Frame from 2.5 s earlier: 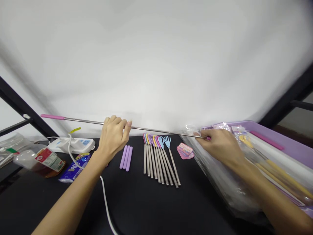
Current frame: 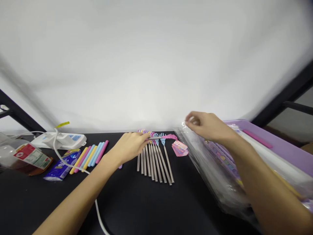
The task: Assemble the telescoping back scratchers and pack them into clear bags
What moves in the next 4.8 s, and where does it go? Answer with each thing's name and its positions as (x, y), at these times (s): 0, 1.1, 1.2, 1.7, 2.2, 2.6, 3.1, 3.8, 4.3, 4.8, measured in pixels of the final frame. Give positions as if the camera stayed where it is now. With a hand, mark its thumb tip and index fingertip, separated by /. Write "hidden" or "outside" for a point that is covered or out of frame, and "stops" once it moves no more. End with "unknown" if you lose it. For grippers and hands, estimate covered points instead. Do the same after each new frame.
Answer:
pink telescoping back scratcher: (149, 138) (151, 128) (151, 128) (147, 127) (181, 130) (186, 125) (183, 122) (174, 116) (143, 128) (135, 125)
clear plastic bag: (208, 160) (167, 154) (166, 151) (150, 141) (142, 130) (141, 132) (142, 133) (135, 129) (128, 122) (132, 123)
left hand: (149, 140)/(149, 139) (154, 125)/(161, 127) (153, 125)/(161, 126) (135, 115)/(148, 122) (143, 125)/(128, 109) (141, 125)/(130, 114) (142, 125)/(134, 115) (143, 124)/(137, 119) (149, 126)/(149, 125) (152, 130)/(150, 126)
right hand: (188, 129)/(185, 126) (160, 143)/(160, 143) (156, 146)/(157, 146) (166, 141)/(165, 143) (191, 119)/(192, 124) (196, 103)/(196, 112) (192, 104)/(193, 112) (190, 106)/(188, 109) (163, 141)/(164, 135) (160, 143)/(165, 133)

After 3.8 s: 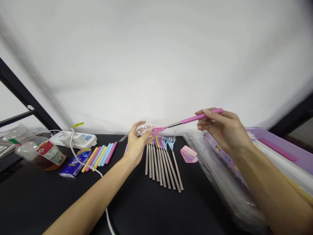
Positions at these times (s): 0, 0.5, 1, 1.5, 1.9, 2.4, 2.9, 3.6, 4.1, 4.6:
pink telescoping back scratcher: (185, 121) (154, 132) (145, 128) (147, 128) (149, 130) (153, 131) (164, 159) (166, 194) (164, 198) (165, 199)
clear plastic bag: (146, 132) (139, 125) (143, 126) (145, 126) (147, 128) (151, 129) (163, 156) (166, 188) (163, 189) (164, 191)
left hand: (153, 128)/(147, 122) (160, 130)/(159, 129) (163, 134)/(160, 130) (163, 136)/(158, 130) (164, 137)/(158, 134) (166, 145)/(162, 127) (148, 123)/(146, 120) (172, 150)/(168, 128) (170, 156)/(172, 133) (172, 157)/(174, 135)
right hand: (203, 112)/(200, 115) (174, 146)/(174, 140) (170, 148)/(175, 138) (177, 149)/(174, 147) (173, 146)/(174, 147) (169, 151)/(171, 150) (181, 183)/(185, 182) (171, 137)/(170, 134) (185, 143)/(186, 142) (191, 155)/(189, 147)

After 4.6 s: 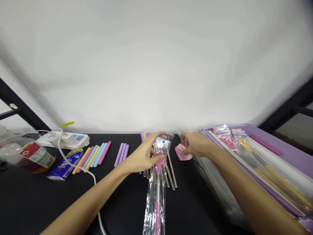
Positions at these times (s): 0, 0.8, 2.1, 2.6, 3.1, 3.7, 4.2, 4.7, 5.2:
pink telescoping back scratcher: (158, 199) (158, 200) (158, 197) (157, 197) (184, 151) (252, 162) (240, 153) stops
clear plastic bag: (157, 191) (157, 192) (156, 191) (156, 190) (181, 151) (248, 158) (238, 150) stops
pink label card: (182, 149) (170, 134) (165, 143) (164, 141) (146, 119) (224, 126) (220, 128) stops
left hand: (165, 156)/(168, 133) (166, 158)/(166, 131) (167, 154)/(160, 125) (167, 150)/(162, 127) (158, 122)/(155, 121) (236, 155)/(240, 149) (209, 145)/(210, 145) (166, 146)/(165, 149) (165, 148)/(164, 149)
right hand: (185, 153)/(183, 145) (172, 135)/(170, 137) (169, 134)/(167, 138) (167, 139)/(169, 131) (177, 149)/(178, 145) (253, 160)/(247, 152) (229, 138)/(226, 139) (196, 154)/(177, 144) (190, 160)/(178, 146)

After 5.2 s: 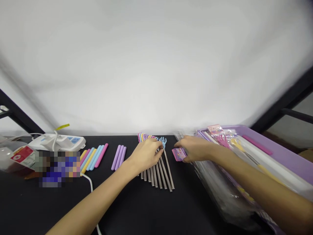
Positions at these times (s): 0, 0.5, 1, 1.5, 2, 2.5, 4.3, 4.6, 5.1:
telescoping rod with blue claw: (163, 166) (163, 166) (163, 166) (163, 166) (163, 167) (164, 168) (140, 160) (143, 160) (138, 161)
pink handle grip: (102, 155) (102, 155) (102, 155) (105, 159) (109, 162) (114, 161) stops
light blue handle grip: (96, 157) (96, 157) (99, 160) (101, 163) (104, 166) hidden (109, 161) stops
yellow handle grip: (89, 161) (89, 161) hidden hidden hidden hidden hidden (101, 165) (101, 165)
pink handle grip: (83, 159) (83, 159) hidden hidden hidden hidden hidden hidden (96, 164)
left hand: (162, 149)/(162, 151) (135, 148)/(137, 151) (111, 145)/(116, 144) (103, 153)/(109, 142) (112, 146)/(116, 139) (120, 146)/(121, 141) unknown
right hand: (187, 161)/(175, 148) (171, 150)/(167, 147) (166, 158)/(162, 153) (167, 158)/(164, 153) (166, 158)/(162, 153) (166, 159)/(163, 152) (141, 153)/(140, 149) (144, 153)/(142, 149) (141, 154)/(139, 150)

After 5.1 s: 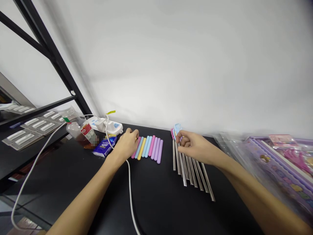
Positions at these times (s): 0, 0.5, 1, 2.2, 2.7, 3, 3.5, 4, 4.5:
telescoping rod with blue claw: (181, 155) (174, 150) (177, 147) (254, 118) (241, 123) (228, 123) (208, 132) (206, 138) (196, 135)
light blue handle grip: (139, 148) (140, 140) (141, 140) (186, 143) (183, 130) (188, 130) (183, 131) (183, 138) (165, 129)
pink handle grip: (135, 148) (144, 147) (156, 146) stops
left hand: (138, 138)/(138, 137) (139, 143)/(137, 144) (143, 135)/(140, 139) (205, 140)/(200, 141) (200, 130)/(194, 138) (205, 131)/(198, 136) (194, 134)/(188, 132) (204, 141)/(197, 143) (188, 135)/(185, 134)
right hand: (181, 149)/(178, 144) (176, 147)/(175, 140) (178, 143)/(179, 137) (242, 117)/(246, 108) (227, 123)/(228, 122) (223, 124)/(231, 102) (215, 120)/(224, 140) (213, 130)/(222, 145) (207, 140)/(203, 143)

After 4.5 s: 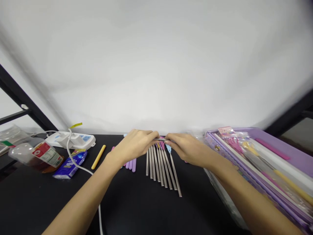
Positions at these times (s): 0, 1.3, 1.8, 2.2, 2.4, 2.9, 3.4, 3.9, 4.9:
telescoping rod with blue claw: (161, 138) (155, 124) (150, 129) (144, 132) (144, 131) (138, 133) (149, 130) (153, 129) (161, 138)
light blue handle grip: (134, 136) (83, 118) (67, 115) (58, 118) (64, 118) (62, 127) (87, 127) (109, 127) (131, 144)
left hand: (154, 139)/(153, 138) (136, 116)/(128, 127) (136, 118)/(128, 128) (167, 137)/(158, 138) (158, 131)/(149, 135) (162, 134)/(158, 133) (151, 126)/(150, 125) (140, 121)/(134, 132) (158, 131)/(149, 140)
right hand: (169, 142)/(168, 145) (195, 130)/(216, 138) (201, 138)/(219, 149) (198, 137)/(215, 150) (197, 138)/(212, 149) (189, 135)/(201, 142) (187, 133)/(199, 137) (183, 133)/(194, 138) (164, 140)/(169, 145)

